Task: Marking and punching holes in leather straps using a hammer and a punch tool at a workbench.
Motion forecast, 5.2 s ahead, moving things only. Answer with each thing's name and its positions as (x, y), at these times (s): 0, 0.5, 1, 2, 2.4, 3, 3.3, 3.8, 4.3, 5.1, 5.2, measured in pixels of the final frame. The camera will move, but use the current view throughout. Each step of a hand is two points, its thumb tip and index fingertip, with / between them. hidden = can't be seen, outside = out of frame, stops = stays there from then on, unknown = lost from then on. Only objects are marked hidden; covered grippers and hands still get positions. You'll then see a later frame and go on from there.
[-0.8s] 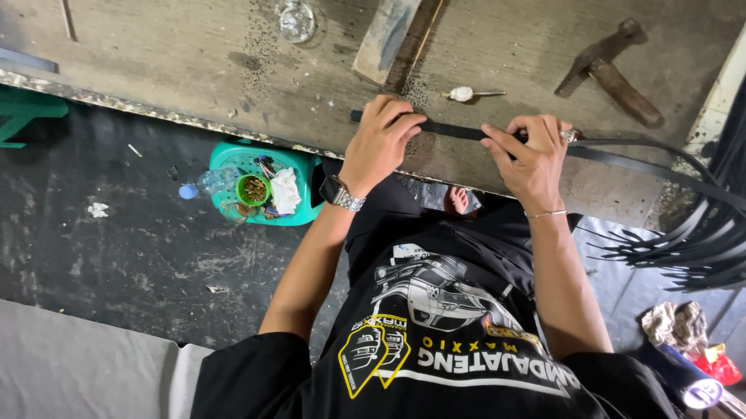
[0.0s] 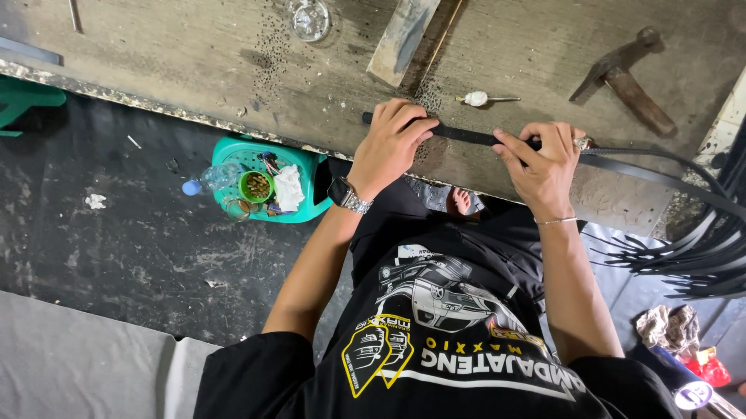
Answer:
thin yellow-handled brush: (441, 44) (441, 44) (440, 42) (588, 105) (571, 127) (495, 136) (483, 140) (511, 120) (500, 134) (478, 134) (477, 133)
right hand: (499, 142)/(500, 134) (496, 139)/(499, 131) (445, 60)/(435, 63) (592, 100)/(566, 94) (541, 122)/(523, 122) (467, 131)/(457, 135) (456, 135)/(450, 131) (478, 119)/(464, 127) (472, 130)/(466, 136) (459, 134)/(459, 140) (471, 130)/(458, 137)

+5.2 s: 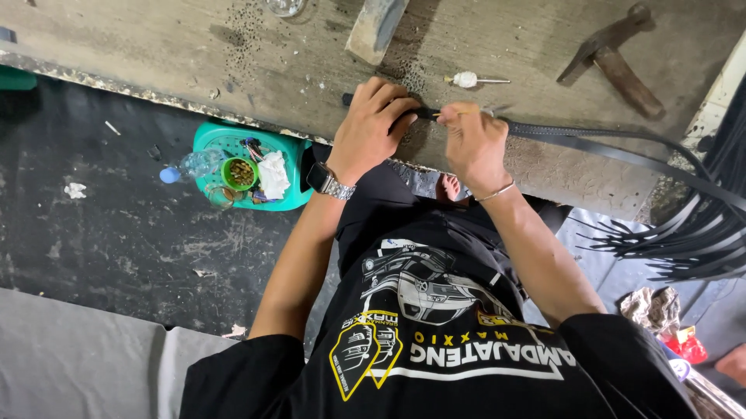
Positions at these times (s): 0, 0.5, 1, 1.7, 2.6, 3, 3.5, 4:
thin yellow-handled brush: (464, 114) (462, 123) (462, 133) (503, 104) (501, 114) (474, 130) (526, 118) (485, 124)
left hand: (416, 111)/(417, 103) (416, 112)/(414, 105) (415, 112)/(416, 105) (449, 116)/(446, 109) stops
right hand: (458, 111)/(445, 119) (461, 116)/(462, 110) (468, 116)/(461, 121) (497, 113)/(493, 108) (465, 112)/(457, 116) (459, 112)/(450, 122) (489, 113)/(476, 117) (470, 115)/(470, 122)

